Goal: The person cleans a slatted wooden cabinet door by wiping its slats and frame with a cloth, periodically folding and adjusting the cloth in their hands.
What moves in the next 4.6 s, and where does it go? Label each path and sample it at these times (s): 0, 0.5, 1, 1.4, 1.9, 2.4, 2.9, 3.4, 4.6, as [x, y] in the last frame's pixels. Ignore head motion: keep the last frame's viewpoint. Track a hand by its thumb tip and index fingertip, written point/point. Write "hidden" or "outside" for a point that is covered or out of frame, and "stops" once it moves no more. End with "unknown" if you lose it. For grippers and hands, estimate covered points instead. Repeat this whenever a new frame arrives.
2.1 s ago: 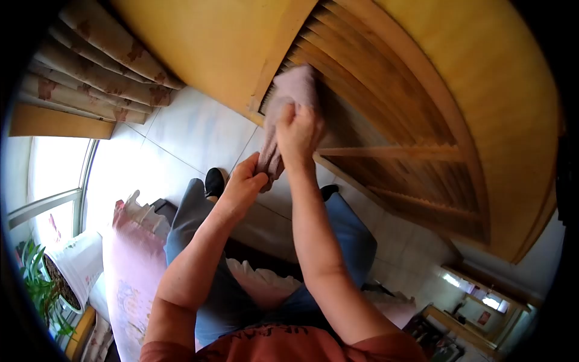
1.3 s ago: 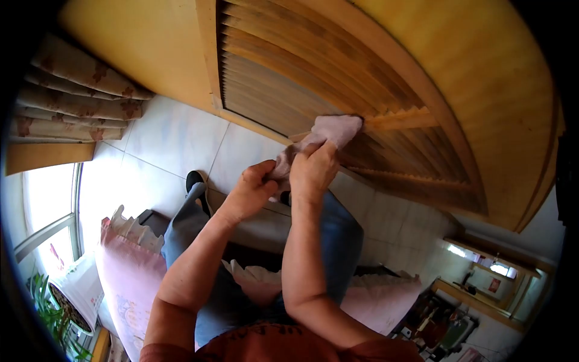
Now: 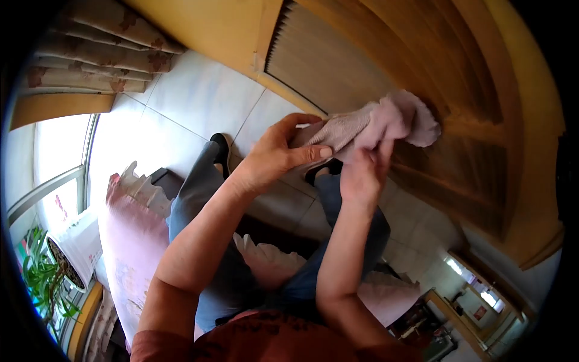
pale pink cleaning cloth: [366, 127] [281, 68] [292, 59] [364, 131] [364, 123] [361, 109] [378, 130] [315, 57] [318, 87]
left hand: [330, 148]/[320, 118] [262, 115]/[255, 77] [258, 119]/[259, 77] [314, 153]/[324, 127] [309, 149]/[324, 127] [304, 151]/[319, 131] [312, 152]/[324, 135] [267, 127]/[278, 104] [282, 127]/[293, 104]
right hand: [359, 147]/[378, 110] [295, 62]/[306, 34] [307, 66]/[317, 43] [378, 131]/[402, 114] [357, 131]/[377, 116] [356, 126]/[374, 107] [387, 136]/[409, 122] [309, 65]/[319, 44] [342, 99]/[348, 77]

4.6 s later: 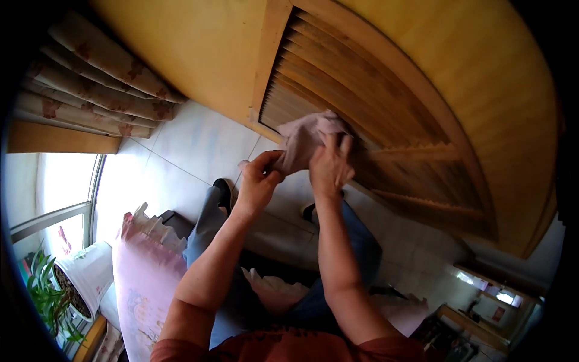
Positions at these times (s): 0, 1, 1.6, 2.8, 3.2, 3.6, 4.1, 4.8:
pale pink cleaning cloth: [303, 138] [340, 168] [317, 163] [263, 105] [259, 112] [293, 140] [342, 157] [333, 172]
left hand: [278, 173]/[284, 153] [300, 192]/[309, 179] [284, 183]/[294, 168] [253, 162]/[247, 137] [252, 163]/[248, 140] [282, 177]/[284, 153] [313, 188]/[322, 168] [303, 190]/[311, 171]
right hand: [323, 145]/[327, 126] [346, 171]/[364, 155] [331, 166]/[338, 152] [261, 113]/[264, 98] [265, 119]/[270, 102] [317, 146]/[329, 117] [340, 161]/[355, 151] [346, 164]/[363, 153]

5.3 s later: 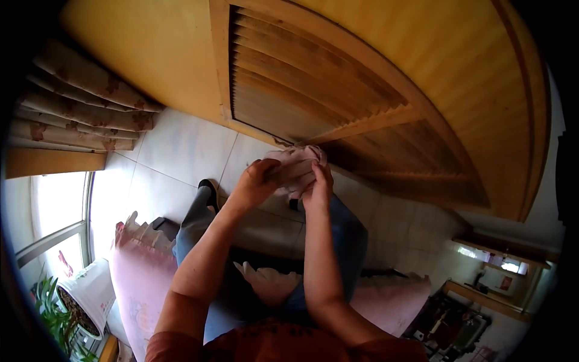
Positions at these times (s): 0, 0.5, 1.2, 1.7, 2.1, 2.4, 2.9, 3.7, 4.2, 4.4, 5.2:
pale pink cleaning cloth: [295, 167] [301, 164] [297, 129] [246, 106] [233, 105] [207, 116] [233, 101] [296, 139] [308, 136] [283, 156] [277, 131]
left hand: [275, 180]/[279, 163] [278, 178]/[280, 162] [248, 196]/[255, 191] [226, 205]/[229, 201] [223, 204]/[225, 200] [222, 206]/[224, 201] [226, 207]/[231, 203] [240, 207]/[243, 205] [247, 211]/[253, 203] [245, 208]/[250, 201] [233, 211]/[242, 202]
right hand: [317, 158]/[309, 149] [316, 159]/[322, 143] [290, 121]/[306, 116] [233, 109]/[246, 94] [220, 100]/[242, 88] [227, 96]/[227, 87] [225, 99]/[227, 86] [296, 142]/[303, 126] [297, 137]/[303, 134] [304, 153]/[313, 138] [309, 125]/[305, 118]

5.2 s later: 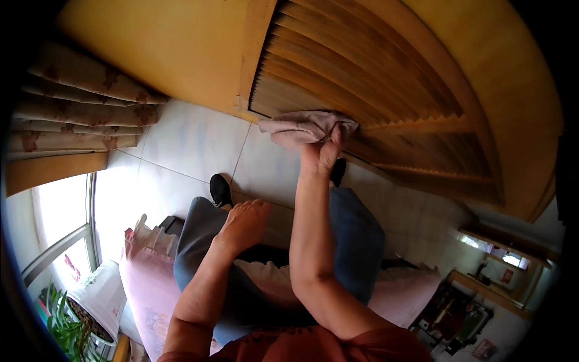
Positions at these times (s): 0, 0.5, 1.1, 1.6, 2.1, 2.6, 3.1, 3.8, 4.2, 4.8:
pale pink cleaning cloth: [306, 128] [243, 103] [257, 115] [292, 132] [310, 215] [303, 173] [252, 113] [334, 143] [326, 160] [328, 150]
left hand: [259, 218]/[267, 207] [251, 217]/[253, 207] [251, 216]/[256, 209] [266, 215]/[270, 209] [292, 204]/[294, 192] [279, 189]/[272, 181] [263, 164]/[255, 146] [315, 186]/[318, 158] [306, 185]/[310, 165] [302, 186]/[305, 168]
right hand: [342, 122]/[337, 114] [258, 87]/[248, 87] [259, 113]/[254, 110] [289, 144]/[298, 128] [319, 202]/[317, 192] [328, 165]/[329, 140] [254, 106]/[256, 88] [333, 142]/[348, 131] [330, 154]/[341, 148] [330, 149]/[347, 138]

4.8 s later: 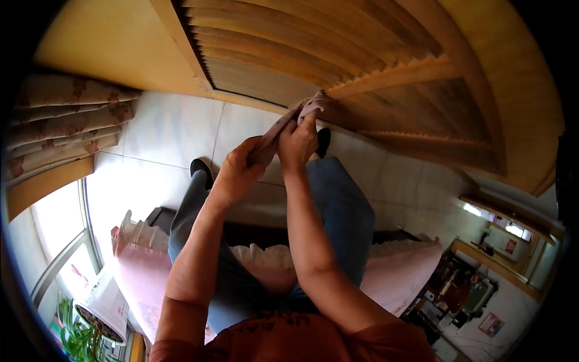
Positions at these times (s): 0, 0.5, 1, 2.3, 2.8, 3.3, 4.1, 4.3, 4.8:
pale pink cleaning cloth: [289, 119] [236, 99] [186, 97] [254, 104] [297, 113] [273, 151] [291, 311] [296, 339] [230, 228]
left hand: [263, 162]/[265, 142] [220, 160]/[220, 130] [185, 162]/[176, 132] [233, 162]/[239, 142] [259, 167]/[266, 143] [257, 166]/[254, 151] [269, 319]/[281, 295] [282, 352]/[301, 319] [217, 217]/[220, 197]
right hand: [295, 118]/[312, 103] [247, 87]/[253, 86] [189, 77]/[187, 78] [262, 102]/[264, 88] [298, 113]/[314, 97] [289, 138]/[303, 125] [326, 305]/[318, 295] [307, 329]/[301, 318] [348, 244]/[348, 237]

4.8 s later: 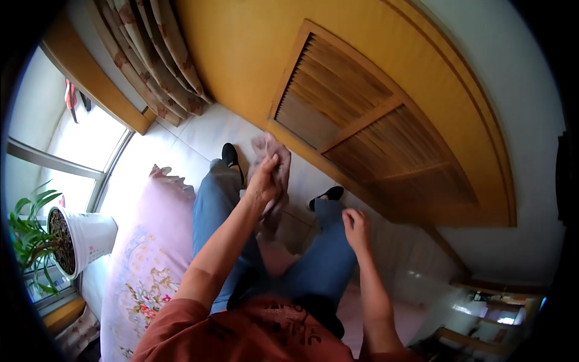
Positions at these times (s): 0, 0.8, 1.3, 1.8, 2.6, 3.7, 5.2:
pale pink cleaning cloth: [276, 167] [286, 103] [282, 97] [289, 103] [312, 117] [322, 132] [280, 108]
left hand: [275, 153]/[279, 147] [282, 98]/[281, 93] [286, 93]/[281, 93] [285, 92]/[282, 91] [320, 116]/[317, 117] [322, 138]/[325, 136] [272, 102]/[272, 100]
right hand: [345, 211]/[345, 208] [365, 223]/[365, 217] stops

